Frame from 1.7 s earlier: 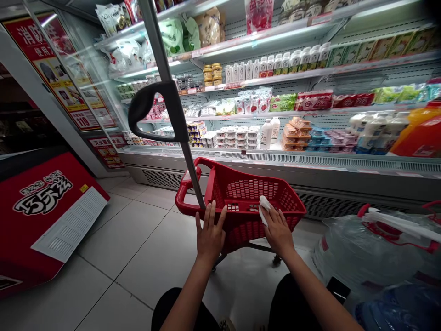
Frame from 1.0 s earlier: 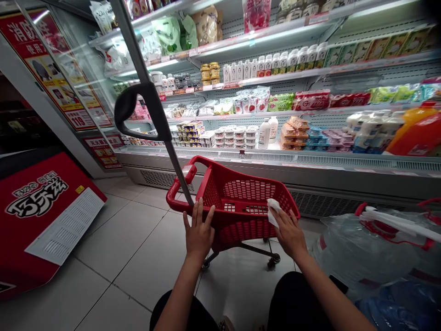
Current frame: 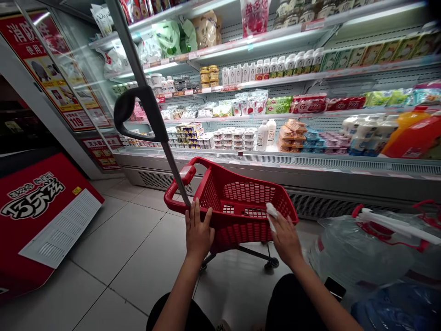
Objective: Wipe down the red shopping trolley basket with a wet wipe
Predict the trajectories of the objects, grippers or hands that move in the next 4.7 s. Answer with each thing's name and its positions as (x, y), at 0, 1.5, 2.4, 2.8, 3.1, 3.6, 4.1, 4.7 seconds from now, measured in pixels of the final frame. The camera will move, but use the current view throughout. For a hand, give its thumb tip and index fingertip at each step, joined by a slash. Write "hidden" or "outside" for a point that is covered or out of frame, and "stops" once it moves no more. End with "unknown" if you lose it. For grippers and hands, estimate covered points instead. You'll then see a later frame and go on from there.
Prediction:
red shopping trolley: (234, 204) (226, 205) (216, 207) (212, 208) (211, 208) (205, 211) (205, 215) (207, 215)
white wet wipe: (271, 214) (261, 237) (231, 248) (236, 250) (236, 232) (226, 231) (211, 235) (218, 227)
left hand: (208, 227)/(212, 208) (247, 236)/(245, 218) (216, 225)/(206, 210) (229, 241)/(218, 222) (230, 250)/(221, 228) (211, 250)/(205, 230) (179, 244)/(168, 230) (216, 251)/(204, 230)
right hand: (273, 229)/(270, 212) (273, 256)/(260, 239) (248, 270)/(231, 250) (250, 260)/(231, 252) (248, 236)/(233, 232) (234, 240)/(224, 234) (218, 244)/(207, 237) (230, 233)/(216, 224)

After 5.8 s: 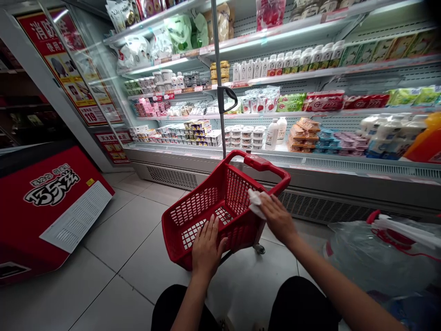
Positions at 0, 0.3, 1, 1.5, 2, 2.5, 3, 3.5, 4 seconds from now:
white wet wipe: (256, 201) (275, 185) (262, 203) (261, 204) (268, 201) (237, 227) (265, 183) (231, 217) (244, 206)
left hand: (224, 238)/(218, 218) (221, 238)/(216, 219) (225, 240)/(219, 220) (236, 248)/(229, 222) (236, 250)/(230, 224) (233, 249)/(230, 222) (231, 249)/(229, 222) (225, 245)/(221, 219) (222, 260)/(209, 226)
right hand: (269, 211)/(257, 196) (287, 196)/(274, 182) (272, 215)/(261, 200) (263, 214)/(258, 199) (269, 205)/(265, 204) (236, 226)/(235, 231) (273, 198)/(263, 183) (241, 231)/(227, 220) (248, 221)/(238, 207)

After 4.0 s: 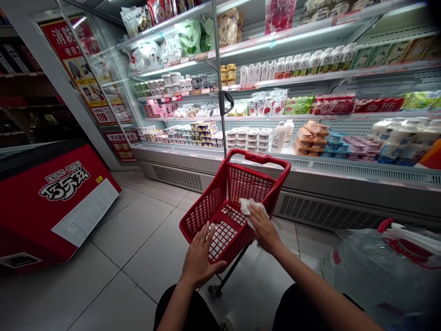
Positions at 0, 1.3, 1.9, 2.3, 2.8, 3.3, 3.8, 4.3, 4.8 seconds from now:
red shopping trolley: (230, 209) (237, 204) (239, 204) (246, 202) (247, 202) (257, 200) (256, 209) (254, 219) (258, 222)
white wet wipe: (249, 208) (252, 222) (242, 239) (277, 229) (258, 238) (306, 228) (284, 231) (317, 240) (288, 236)
left hand: (226, 261)/(214, 227) (217, 243)/(217, 222) (229, 253)/(232, 229) (239, 244)/(242, 221) (236, 231)/(244, 211) (251, 229)/(263, 212) (263, 249)/(276, 226) (247, 230)/(249, 209) (250, 234)/(248, 212)
right hand: (253, 224)/(243, 208) (259, 241)/(249, 224) (249, 260)/(235, 242) (275, 249)/(270, 231) (271, 265)/(258, 243) (308, 248)/(303, 228) (291, 254)/(285, 233) (316, 257)/(313, 236) (296, 262)/(286, 239)

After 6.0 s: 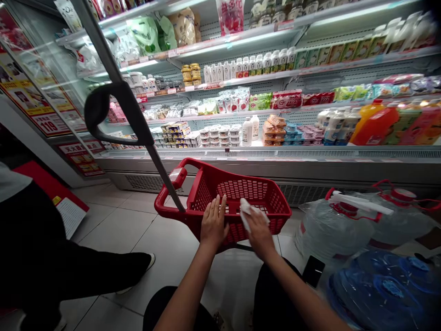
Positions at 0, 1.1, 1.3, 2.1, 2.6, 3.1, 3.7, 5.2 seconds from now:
red shopping trolley: (230, 204) (227, 205) (228, 206) (230, 207) (231, 204) (225, 203) (226, 198) (213, 206)
white wet wipe: (246, 210) (225, 218) (224, 216) (204, 209) (279, 215) (231, 212) (255, 227) (247, 234)
left hand: (226, 221)/(225, 197) (215, 217)/(216, 199) (215, 219)/(218, 200) (196, 214)/(194, 198) (210, 216)/(203, 196) (220, 216)/(221, 201) (220, 207)/(210, 195) (198, 230)/(193, 209)
right hand: (250, 226)/(243, 209) (228, 234)/(220, 215) (229, 233)/(218, 216) (207, 229)/(198, 211) (280, 231)/(275, 213) (238, 228)/(228, 210) (265, 252)/(252, 232) (263, 249)/(247, 236)

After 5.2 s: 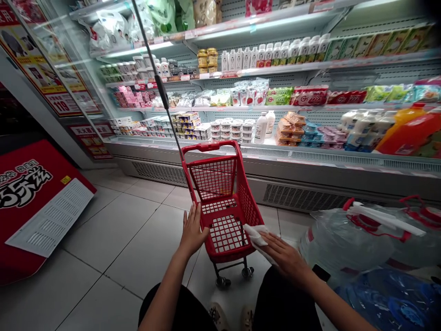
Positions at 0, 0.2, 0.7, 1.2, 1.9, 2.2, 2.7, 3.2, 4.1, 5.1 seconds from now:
red shopping trolley: (220, 202) (217, 203) (211, 208) (208, 207) (212, 204) (215, 202) (221, 201) (226, 201) (226, 202) (219, 203)
white wet wipe: (256, 236) (236, 249) (235, 205) (213, 252) (208, 239) (215, 225) (226, 218) (265, 188) (251, 200) (244, 197)
left hand: (203, 225)/(200, 203) (193, 224)/(194, 204) (208, 237)/(201, 217) (201, 237)/(199, 216) (191, 226)/(189, 208) (204, 236)/(195, 217) unknown
right hand: (272, 254)/(256, 239) (252, 269)/(233, 255) (246, 218)/(230, 209) (227, 264)/(211, 258) (219, 253)/(206, 243) (230, 235)/(214, 227) (239, 231)/(226, 219) (269, 205)/(260, 190) (266, 214)/(251, 201) (253, 213)/(243, 199)

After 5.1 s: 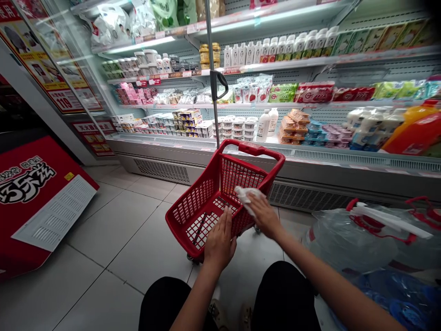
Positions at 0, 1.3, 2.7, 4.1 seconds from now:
red shopping trolley: (219, 201) (220, 200) (227, 191) (234, 193)
white wet wipe: (245, 196) (244, 195) (247, 222) (251, 205)
left hand: (233, 235)/(232, 211) (230, 248)/(222, 224) (227, 235)/(227, 216) (239, 223)/(240, 205)
right hand: (253, 212)/(244, 198) (251, 209)/(241, 196) (254, 245)/(244, 227) (255, 224)/(250, 205)

